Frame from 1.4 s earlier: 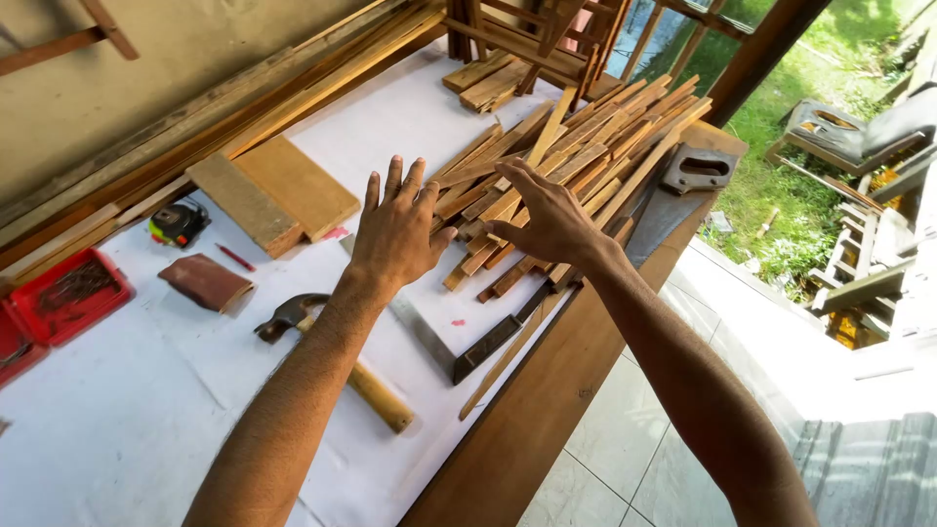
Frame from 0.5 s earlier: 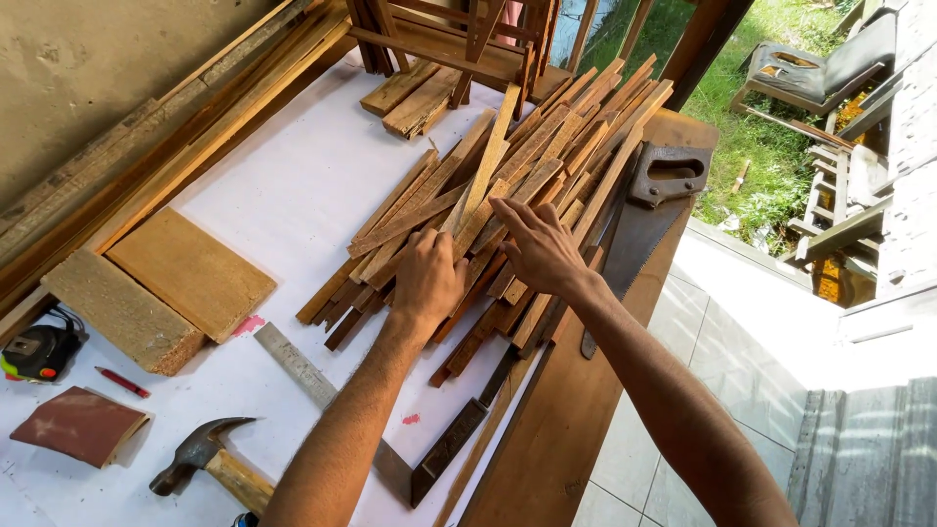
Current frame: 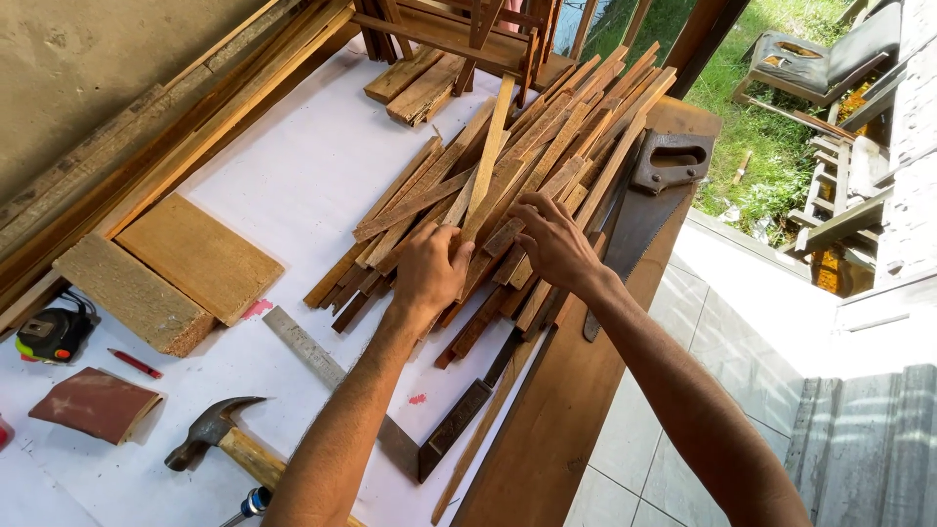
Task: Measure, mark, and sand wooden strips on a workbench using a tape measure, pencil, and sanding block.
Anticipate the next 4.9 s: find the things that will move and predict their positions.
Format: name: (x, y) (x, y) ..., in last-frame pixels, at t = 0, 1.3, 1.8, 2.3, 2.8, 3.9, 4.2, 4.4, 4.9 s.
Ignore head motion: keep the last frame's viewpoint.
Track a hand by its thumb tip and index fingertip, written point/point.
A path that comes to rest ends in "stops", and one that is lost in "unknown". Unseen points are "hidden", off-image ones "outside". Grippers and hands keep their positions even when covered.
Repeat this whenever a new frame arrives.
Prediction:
short wooden strip: (493, 202) (393, 301) outside outside outside outside outside outside outside
left hand: (473, 244)/(458, 235) (332, 368)/(367, 374) outside outside outside outside outside outside outside
right hand: (512, 239)/(507, 210) (444, 251)/(441, 247) outside/(58, 526) outside outside outside outside outside outside/(196, 496)

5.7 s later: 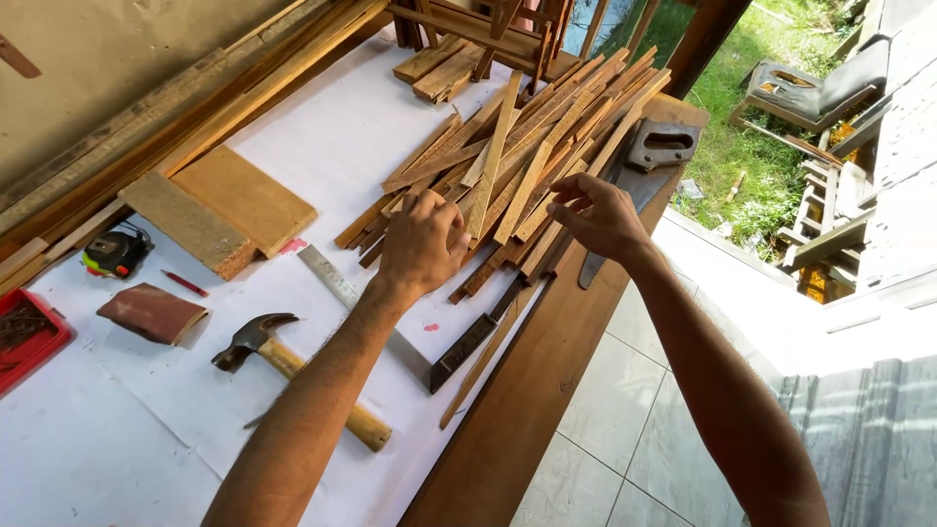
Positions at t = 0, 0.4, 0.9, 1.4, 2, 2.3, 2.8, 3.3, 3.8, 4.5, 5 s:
long wooden strip: (555, 136) (555, 136) (555, 136) (555, 136) (555, 136) (555, 136) (555, 136) (528, 174) (498, 222) (137, 524) outside
pale yellow wooden strip: (493, 154) (493, 154) (493, 154) (493, 154) (495, 146) (500, 132) (497, 129) (506, 157) stops
left hand: (469, 240)/(455, 229) (490, 251)/(466, 207) (486, 245)/(460, 203) (479, 250)/(455, 214) (484, 232)/(471, 235) (488, 226)/(480, 219) (474, 227)/(465, 225) (474, 255)/(460, 250) (388, 271)/(385, 275) outside outside
right hand: (551, 207)/(555, 190) (543, 196)/(533, 176) (528, 225)/(524, 200) (540, 229)/(533, 205) (578, 199)/(553, 185) (565, 198)/(545, 189) (544, 209)/(528, 195) (513, 232)/(510, 197) (488, 236)/(474, 207) (198, 455)/(166, 427) outside

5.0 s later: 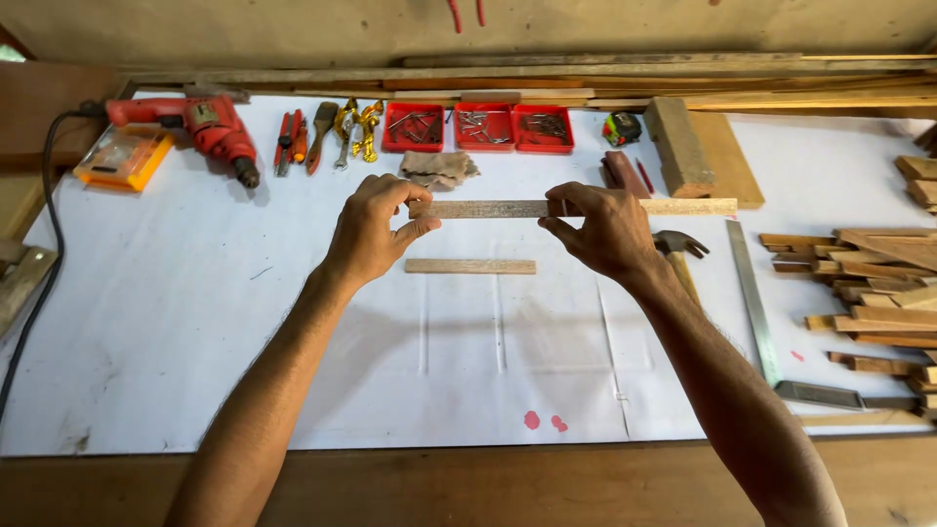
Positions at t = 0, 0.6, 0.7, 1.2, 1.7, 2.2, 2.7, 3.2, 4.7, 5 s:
short wooden strip: (470, 266) (470, 266) (470, 266) (470, 266) (456, 273) (461, 300) (477, 316) stops
long wooden strip: (571, 208) (463, 225) (464, 225) (462, 221) (470, 230) stops
folded reddish-brown sandpaper: (624, 174) (624, 174) (624, 174) (624, 174) (624, 174) (624, 174) (624, 174) (624, 174) (641, 170) (599, 195)
left hand: (440, 224)/(424, 201) (367, 236)/(357, 226) (368, 233)/(358, 225) (363, 213)/(356, 202) (415, 275)/(411, 264) (419, 312)/(412, 287) (481, 238)/(473, 219) (601, 191)/(602, 164) (597, 178)/(583, 145) (599, 204)/(597, 136)
right hand: (543, 220)/(552, 201) (491, 237)/(492, 224) (494, 234)/(494, 224) (491, 223)/(502, 219) (489, 277)/(483, 265) (500, 311)/(495, 295) (587, 270)/(585, 247) (642, 197)/(650, 174) (695, 177)/(670, 182) (650, 198)/(622, 198)

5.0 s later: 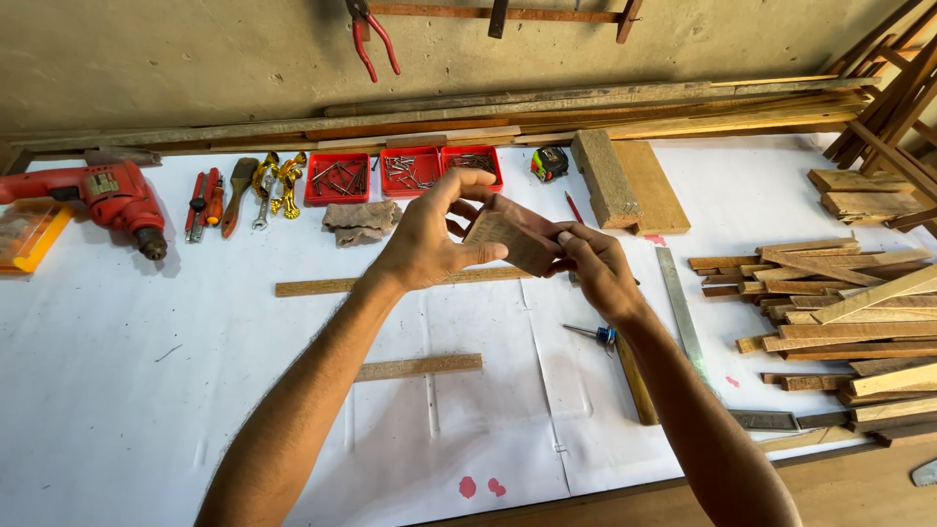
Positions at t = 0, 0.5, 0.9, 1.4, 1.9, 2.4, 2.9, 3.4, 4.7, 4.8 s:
folded reddish-brown sandpaper: (512, 237) (489, 244) (505, 260) (549, 257) (544, 236) (537, 226) stops
black and green tape measure: (549, 162) (549, 162) (549, 162) (549, 162) (549, 162) (549, 162) (548, 161) (555, 161) (412, 262) (384, 277)
left hand: (504, 253)/(492, 184) (479, 263)/(472, 261) (498, 281)/(491, 277) (535, 280)/(540, 268) (528, 251)/(527, 244) (544, 192)/(539, 165) (542, 182)/(533, 144) (549, 175)/(549, 142) (380, 281)/(377, 265) (350, 290)/(348, 275)
right hand: (565, 237)/(540, 236) (521, 293)/(521, 263) (522, 275)/(500, 273) (566, 262)/(567, 272) (556, 244)/(583, 251) (558, 184)/(572, 175) (551, 175)/(558, 150) (562, 178)/(575, 149) (400, 295)/(405, 252) (373, 309)/(374, 264)

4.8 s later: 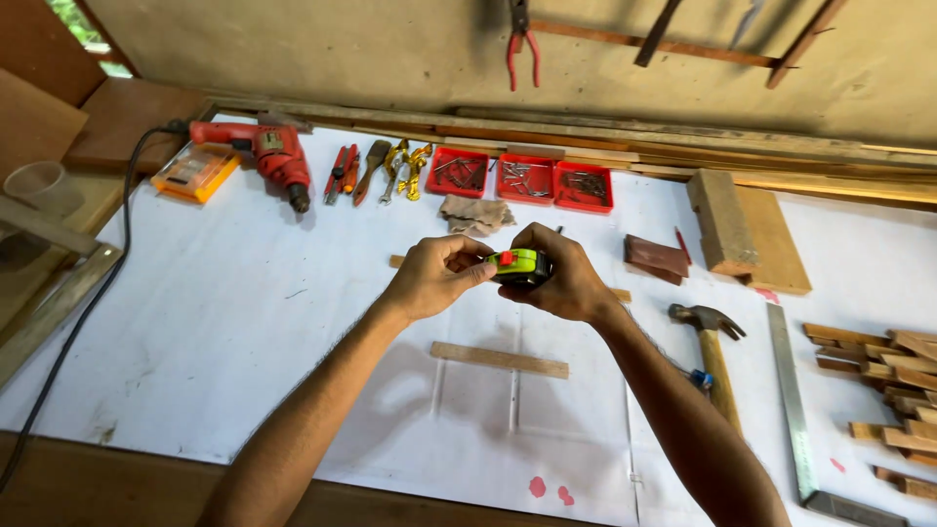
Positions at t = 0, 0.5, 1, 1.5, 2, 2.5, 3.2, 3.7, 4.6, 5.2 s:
black and green tape measure: (520, 268) (446, 253) (488, 245) (517, 256) (607, 265) (605, 270) (606, 271) (617, 287) (663, 290) (607, 269)
left hand: (494, 272)/(491, 259) (415, 258)/(417, 253) (400, 247)/(399, 245) (399, 248)/(398, 245) (397, 248)/(397, 242) (393, 249)/(394, 244) (407, 240)/(408, 236) (512, 269)/(510, 268) (512, 269)/(509, 265) (473, 252)/(472, 244)
right hand: (505, 295)/(516, 254) (422, 264)/(421, 250) (467, 252)/(467, 251) (502, 260)/(501, 264) (589, 269)/(592, 272) (588, 273)/(588, 275) (597, 271)/(590, 270) (600, 289)/(601, 288) (643, 300)/(651, 283) (593, 279)/(590, 247)

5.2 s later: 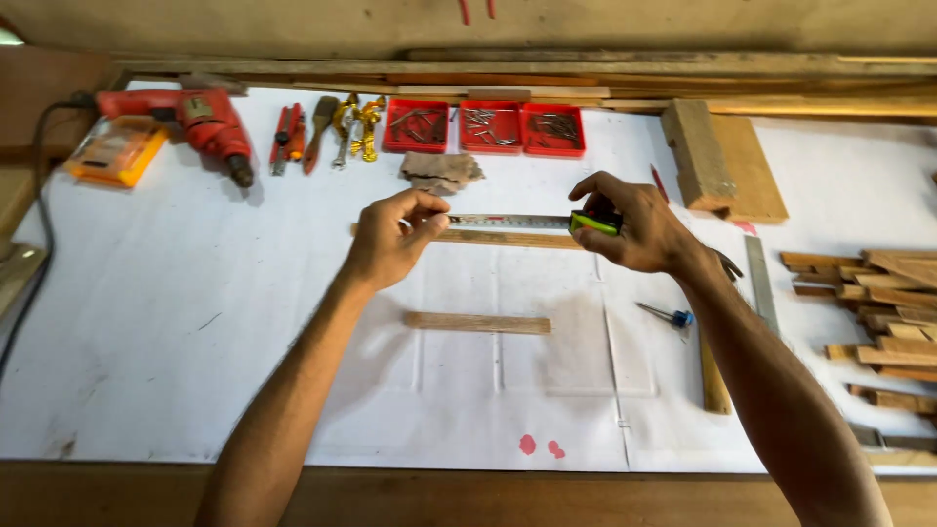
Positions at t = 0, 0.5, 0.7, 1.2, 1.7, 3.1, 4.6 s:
long wooden strip: (483, 237) (483, 237) (483, 237) (483, 237) (483, 237) (472, 241) (508, 215)
black and green tape measure: (597, 222) (391, 254) (326, 267) (262, 269) (253, 270) stops
left hand: (445, 219)/(444, 209) (365, 308)/(348, 250) (314, 311)/(280, 259) (243, 300)/(220, 251) (221, 294)/(221, 254) (445, 248)/(441, 236) (475, 219)/(452, 172)
right hand: (582, 236)/(577, 199) (372, 294)/(370, 244) (304, 304)/(308, 254) (251, 300)/(238, 252) (248, 299)/(239, 244) (567, 254)/(562, 243) (541, 249)/(534, 231)

